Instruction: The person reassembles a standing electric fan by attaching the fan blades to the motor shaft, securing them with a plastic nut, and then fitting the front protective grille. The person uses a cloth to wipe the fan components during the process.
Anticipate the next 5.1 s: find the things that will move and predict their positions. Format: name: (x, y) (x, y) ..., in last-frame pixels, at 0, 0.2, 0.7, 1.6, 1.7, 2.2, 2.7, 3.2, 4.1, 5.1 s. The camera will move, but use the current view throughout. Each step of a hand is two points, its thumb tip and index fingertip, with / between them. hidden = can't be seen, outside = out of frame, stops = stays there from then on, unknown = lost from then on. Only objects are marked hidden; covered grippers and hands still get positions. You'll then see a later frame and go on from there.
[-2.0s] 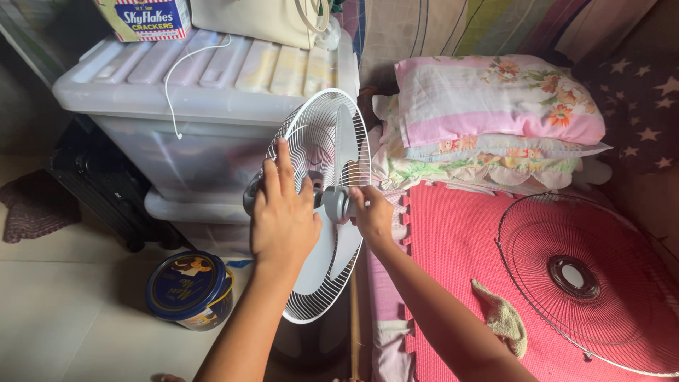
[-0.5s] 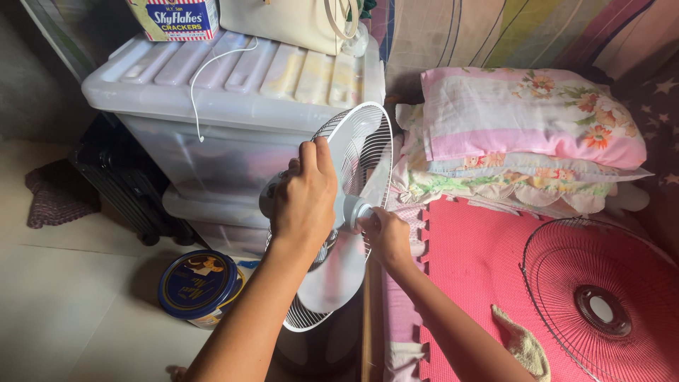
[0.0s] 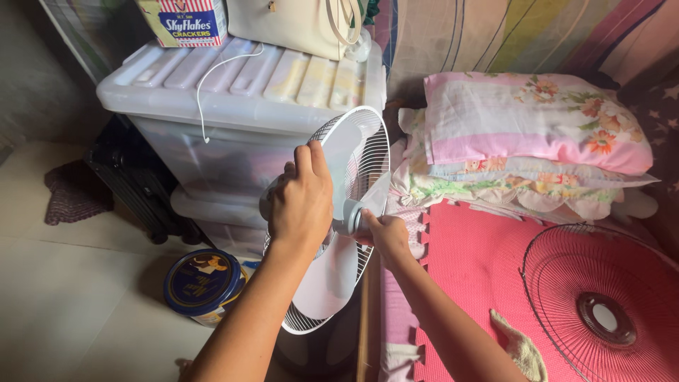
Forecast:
left hand: (312, 186)/(307, 149) (324, 198)/(305, 146) (331, 204)/(302, 150) (330, 203)/(301, 150) (332, 203)/(300, 147) (331, 203)/(298, 148) (332, 202)/(296, 149) (331, 201)/(297, 148) (332, 202)/(299, 148) (327, 206)/(298, 155)
right hand: (366, 210)/(364, 228) (368, 206)/(363, 228) (366, 218)/(381, 213) (366, 235)/(381, 213) (364, 250)/(378, 218) (374, 240)/(375, 220) (370, 235)/(376, 215) (367, 229)/(377, 227) (361, 236)/(375, 226) (364, 239)/(369, 216)

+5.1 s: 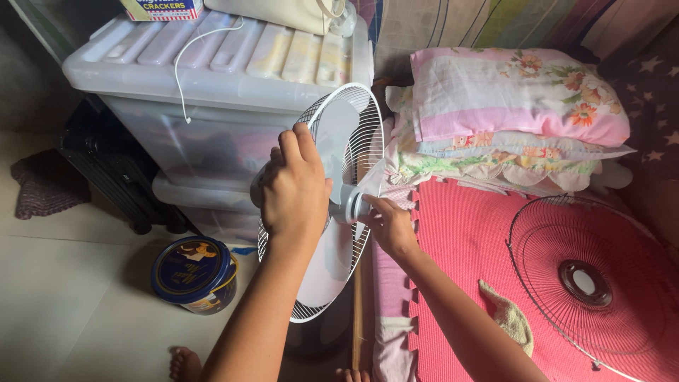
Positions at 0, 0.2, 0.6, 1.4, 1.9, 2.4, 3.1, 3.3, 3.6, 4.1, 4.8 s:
left hand: (324, 186)/(293, 132) (307, 165)/(295, 131) (325, 183)/(295, 131) (325, 185)/(292, 131) (326, 186)/(294, 130) (325, 185)/(293, 132) (325, 185)/(292, 130) (324, 185)/(291, 130) (324, 184)/(291, 129) (323, 184)/(291, 130) (298, 174)/(287, 126)
right hand: (360, 219)/(364, 196) (360, 203)/(364, 219) (360, 192)/(368, 218) (360, 222)/(374, 196) (364, 226)/(361, 216) (367, 213)/(374, 197) (368, 211)/(369, 207) (361, 221)/(363, 194) (358, 221)/(359, 201) (365, 210)/(375, 201) (361, 224)/(361, 208)

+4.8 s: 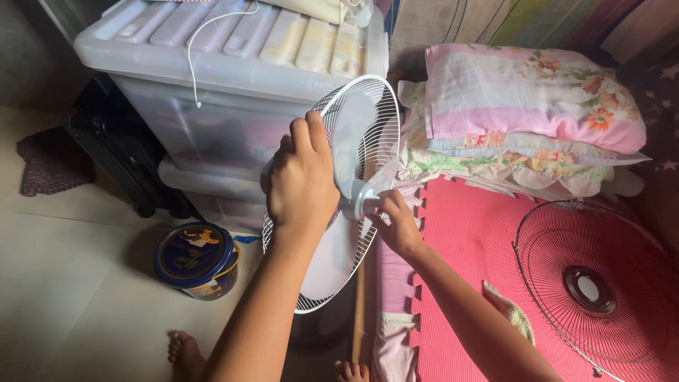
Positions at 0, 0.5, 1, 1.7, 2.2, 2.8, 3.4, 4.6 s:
translucent grey fan blades: (350, 197) (351, 201) (353, 196) (354, 198) (352, 196) (350, 191) (358, 188) (367, 199)
standing fan with white rear grille: (331, 194) (332, 197) (334, 193) (333, 193) (332, 193) (330, 187) (339, 185) (347, 199)
left hand: (312, 163)/(305, 114) (348, 163)/(308, 119) (333, 162)/(320, 123) (310, 150)/(310, 128) (307, 151)/(306, 128) (307, 144)/(303, 142) (317, 161)/(302, 131) (319, 232)/(300, 138)
right hand: (370, 217)/(371, 202) (364, 213)/(376, 198) (365, 212)/(374, 193) (371, 208)/(382, 194) (367, 203)/(377, 199) (371, 184)/(376, 193) (365, 203)/(376, 192) (363, 200)/(372, 191)

